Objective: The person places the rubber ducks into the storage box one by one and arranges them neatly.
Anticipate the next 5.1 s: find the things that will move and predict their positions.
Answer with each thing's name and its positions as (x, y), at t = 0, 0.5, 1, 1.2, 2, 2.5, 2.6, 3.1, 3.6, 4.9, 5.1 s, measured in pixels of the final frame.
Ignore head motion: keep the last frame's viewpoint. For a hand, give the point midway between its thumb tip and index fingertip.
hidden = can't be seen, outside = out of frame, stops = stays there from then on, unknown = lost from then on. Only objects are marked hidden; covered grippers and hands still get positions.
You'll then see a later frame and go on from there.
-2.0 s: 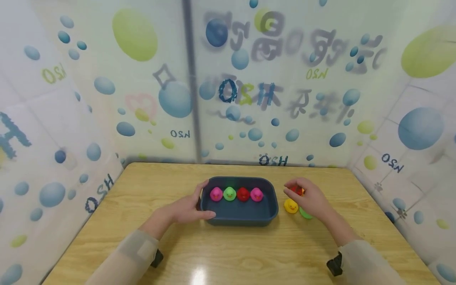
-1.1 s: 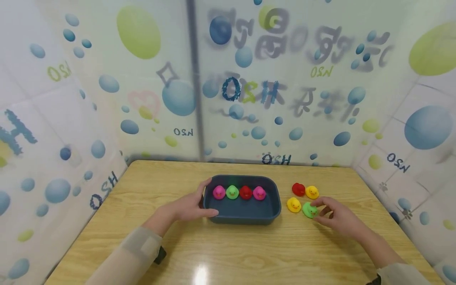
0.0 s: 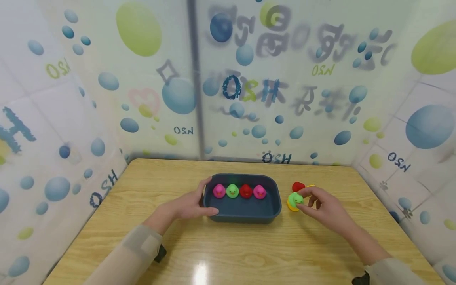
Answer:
green rubber duck: (295, 200) (268, 196) (243, 200) (237, 200) (219, 204) stops
right hand: (294, 201) (266, 198) (239, 201) (233, 201) (216, 204) (216, 203) (216, 203) (230, 200) (264, 201) (293, 208) (292, 208)

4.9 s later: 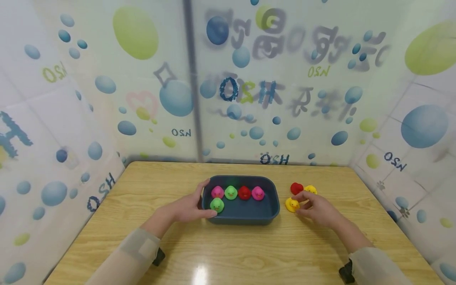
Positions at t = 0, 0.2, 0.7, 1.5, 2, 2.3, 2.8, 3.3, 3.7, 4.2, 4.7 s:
yellow rubber duck: (292, 204) (292, 205) (291, 209) (296, 205) (276, 201) (262, 203) (243, 203) (233, 203) (233, 206) stops
right hand: (291, 208) (291, 209) (290, 213) (294, 207) (273, 203) (259, 204) (239, 203) (229, 203) stops

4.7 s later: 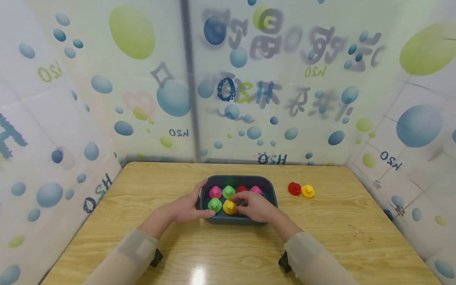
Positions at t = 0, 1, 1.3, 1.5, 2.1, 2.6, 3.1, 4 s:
yellow rubber duck: (307, 191) (307, 191) (307, 191) (307, 191) (307, 190) (307, 191) (307, 195) (306, 201)
right hand: (228, 205) (233, 195) (250, 188) (267, 184) (305, 187) (305, 191) (305, 196) (303, 201)

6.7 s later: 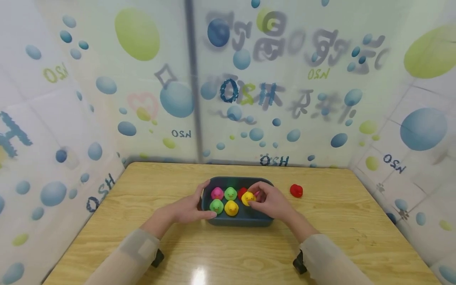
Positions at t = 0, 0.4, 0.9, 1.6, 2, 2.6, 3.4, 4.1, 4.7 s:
yellow rubber duck: (248, 199) (246, 205) stops
right hand: (245, 199) (243, 205) (242, 208) (242, 208) (242, 207) (259, 189) (296, 190) (294, 194) (293, 198)

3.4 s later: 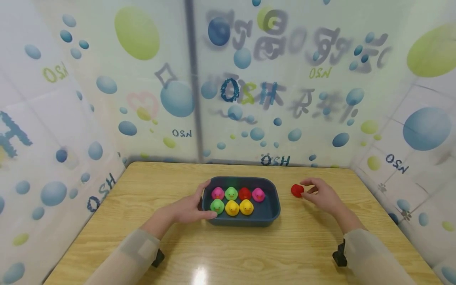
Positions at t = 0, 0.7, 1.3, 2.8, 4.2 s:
red rubber duck: (297, 190) (297, 193) (298, 197) (269, 197) (260, 208)
right hand: (297, 190) (295, 194) (294, 198) (267, 197) (257, 210)

